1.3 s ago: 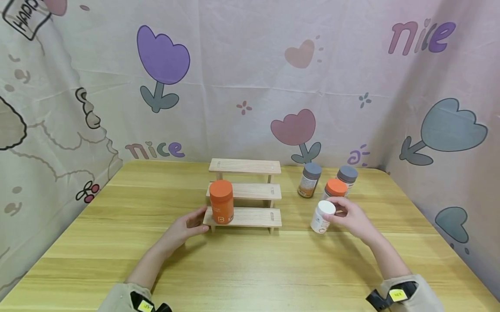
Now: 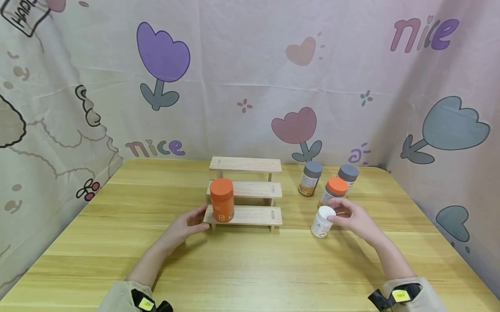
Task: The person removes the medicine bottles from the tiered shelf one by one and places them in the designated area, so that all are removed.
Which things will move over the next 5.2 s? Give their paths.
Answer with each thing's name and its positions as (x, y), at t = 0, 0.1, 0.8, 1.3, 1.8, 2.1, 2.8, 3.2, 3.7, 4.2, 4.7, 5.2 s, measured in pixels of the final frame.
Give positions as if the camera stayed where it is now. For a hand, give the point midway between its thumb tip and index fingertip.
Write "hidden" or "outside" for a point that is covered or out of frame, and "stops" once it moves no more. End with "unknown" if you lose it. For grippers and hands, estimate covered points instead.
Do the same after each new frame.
large orange medicine bottle: (223, 200) (223, 200) (223, 200) (223, 200) (223, 200) (223, 200) (223, 200) (223, 201) (225, 202) (241, 205) (265, 204) (294, 194)
right hand: (324, 212) (325, 211) (318, 192) (290, 186) (260, 188) (243, 188) (217, 188) (214, 190) (217, 192) (234, 196) (260, 193) (292, 182)

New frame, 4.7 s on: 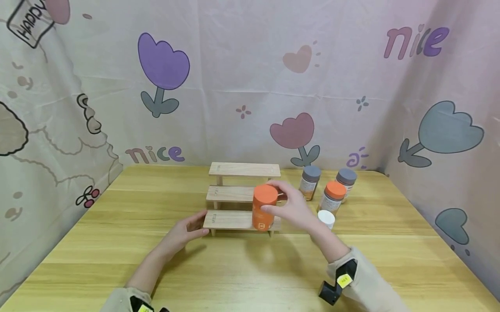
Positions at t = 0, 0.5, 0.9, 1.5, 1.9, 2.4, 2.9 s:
large orange medicine bottle: (264, 208) (293, 198) (320, 190) (356, 196) (367, 205) (369, 218) (369, 222)
right hand: (258, 197) (290, 186) (322, 178) (359, 184) (373, 194) (372, 206) (373, 212)

